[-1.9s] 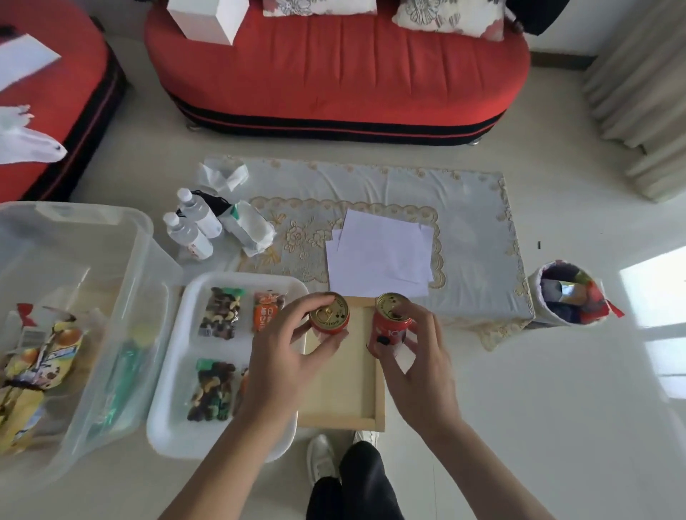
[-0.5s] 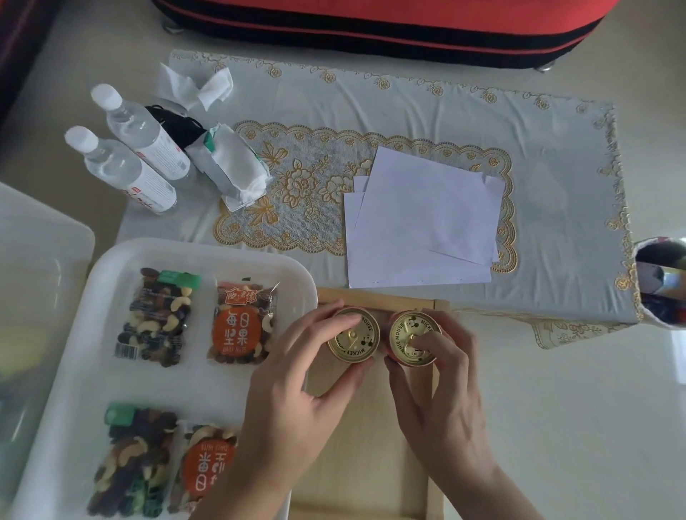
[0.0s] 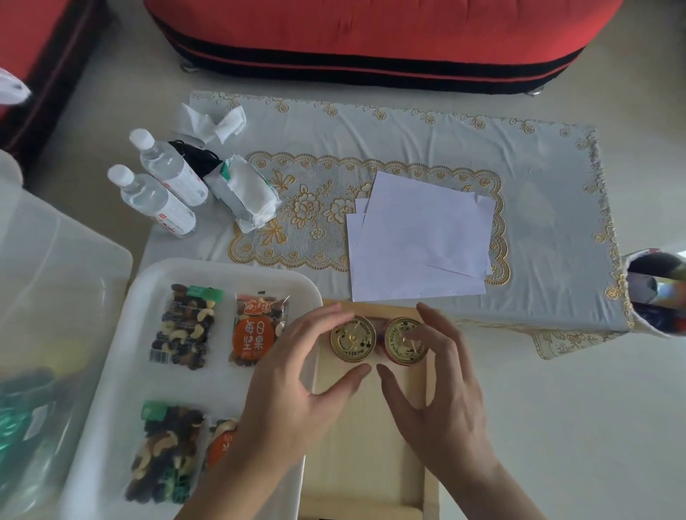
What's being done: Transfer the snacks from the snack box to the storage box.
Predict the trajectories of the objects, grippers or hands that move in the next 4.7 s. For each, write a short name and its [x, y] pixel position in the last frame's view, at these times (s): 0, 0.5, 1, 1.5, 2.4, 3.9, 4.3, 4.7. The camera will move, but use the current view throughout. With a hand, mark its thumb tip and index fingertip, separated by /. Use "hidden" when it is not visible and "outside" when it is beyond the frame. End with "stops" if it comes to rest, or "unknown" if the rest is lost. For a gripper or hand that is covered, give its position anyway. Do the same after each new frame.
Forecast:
left hand: [365, 370]/[349, 316] [457, 377]/[365, 182] unknown
right hand: [386, 367]/[409, 329] [528, 361]/[552, 240] unknown

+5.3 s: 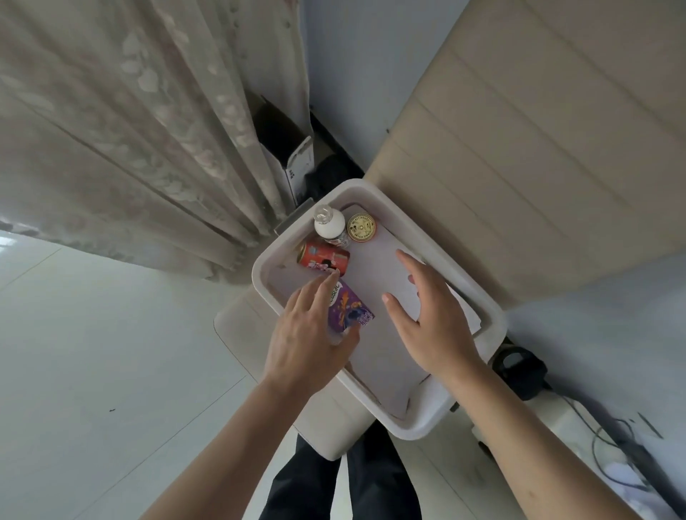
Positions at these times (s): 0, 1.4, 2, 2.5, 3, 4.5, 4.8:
red can with gold lid: [361, 227] [360, 224] [374, 229] [381, 232] [414, 224] hidden hidden
purple drink carton: [348, 308] [353, 308] [353, 310] [354, 308] [357, 296] hidden hidden
left hand: [360, 323]/[335, 271] [361, 344]/[342, 286] [362, 339]/[343, 283] [370, 328]/[344, 269] [373, 335]/[346, 254] unknown
right hand: [387, 291]/[400, 250] [360, 236]/[358, 213] [372, 242]/[371, 219] [380, 245]/[378, 220] [412, 241]/[413, 204] unknown

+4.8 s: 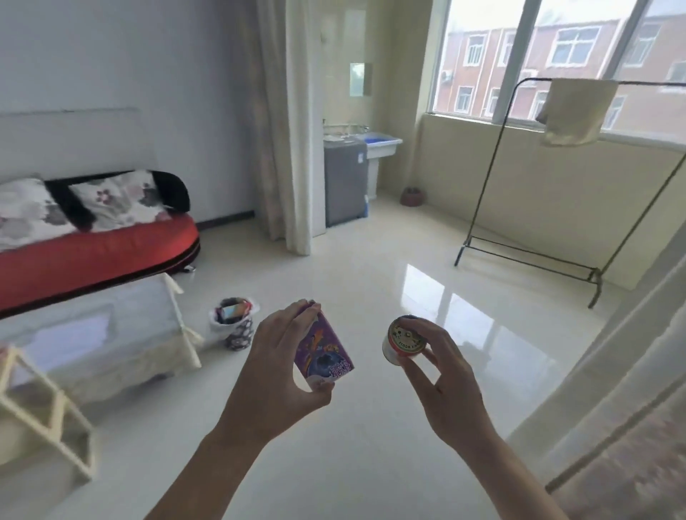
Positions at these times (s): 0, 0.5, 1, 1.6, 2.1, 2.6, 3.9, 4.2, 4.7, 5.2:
red can with gold lid: [404, 340] [73, 384] outside outside outside outside outside stops
purple drink carton: [322, 351] outside outside outside outside outside outside stops
left hand: [323, 384]/[319, 311] outside outside outside outside outside outside outside stops
right hand: [405, 355]/[404, 326] [102, 397]/[85, 364] outside outside outside outside outside outside outside outside

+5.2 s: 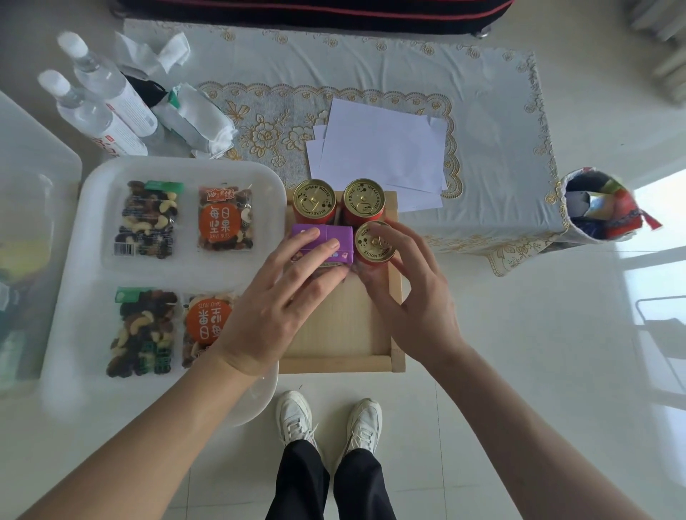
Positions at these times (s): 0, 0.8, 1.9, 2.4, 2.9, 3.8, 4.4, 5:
red can with gold lid: [374, 243] [414, 262] hidden hidden hidden hidden hidden hidden
purple drink carton: [324, 246] [336, 271] hidden hidden hidden hidden hidden hidden
left hand: [321, 276]/[337, 257] [348, 334]/[319, 184] unknown
right hand: [364, 268]/[375, 228] [480, 267]/[515, 127] unknown

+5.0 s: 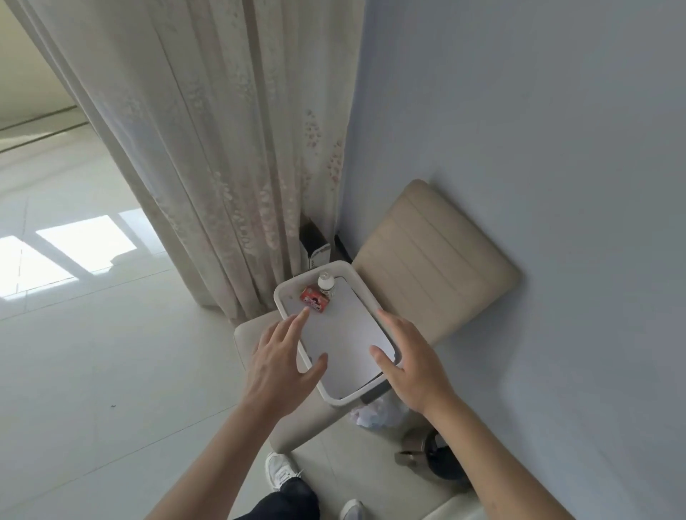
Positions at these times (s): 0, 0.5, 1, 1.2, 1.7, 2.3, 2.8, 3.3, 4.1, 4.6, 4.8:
red can with gold lid: [314, 299] [314, 299] [314, 299] [314, 299] [316, 299] [316, 302] [315, 299] [299, 248] [131, 176] outside hidden
small white drink bottle: [326, 282] [326, 282] [326, 282] [326, 282] [326, 282] [324, 281] [330, 278] [331, 240] [224, 143] outside hidden
left hand: [325, 351]/[305, 306] [316, 301]/[303, 268] [329, 300]/[312, 278] [331, 301]/[314, 280] [323, 294]/[307, 284] [323, 296]/[309, 284] [321, 297]/[311, 281] [302, 253]/[297, 230] [143, 199]/[96, 136] unknown
right hand: [373, 344]/[377, 308] [334, 292]/[345, 269] [337, 297]/[341, 276] [335, 296]/[338, 276] [329, 293]/[328, 272] [326, 289]/[323, 270] [329, 287]/[329, 264] [330, 252]/[328, 220] [221, 174]/[192, 84] outside unknown

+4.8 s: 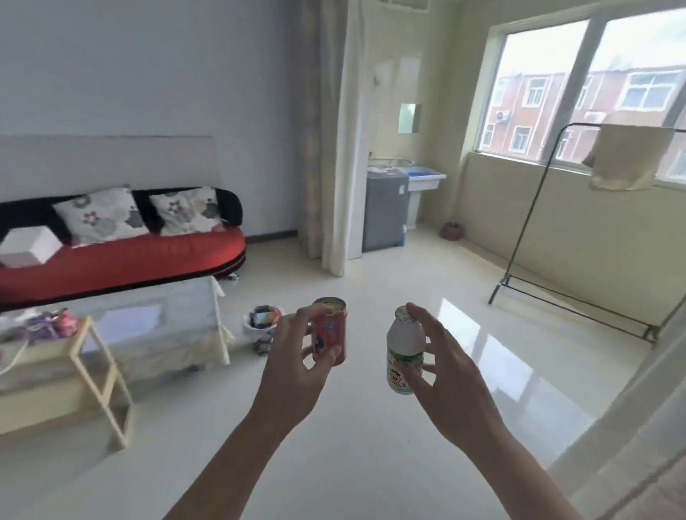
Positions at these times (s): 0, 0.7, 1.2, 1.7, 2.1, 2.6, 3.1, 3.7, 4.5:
red can with gold lid: [329, 331] outside outside outside outside outside [6, 311] [28, 334] [31, 337]
small white drink bottle: [405, 351] [27, 347] outside outside outside outside [19, 300] [38, 325] [40, 325]
left hand: [332, 352]/[335, 313] outside outside outside outside outside [9, 320]/[7, 310] [31, 344]/[27, 333] [35, 345]/[30, 335]
right hand: [406, 366]/[409, 310] [47, 360]/[32, 304] outside outside outside [4, 287]/[7, 266] [26, 312]/[32, 296] [46, 340]/[46, 321] [47, 343]/[46, 321]

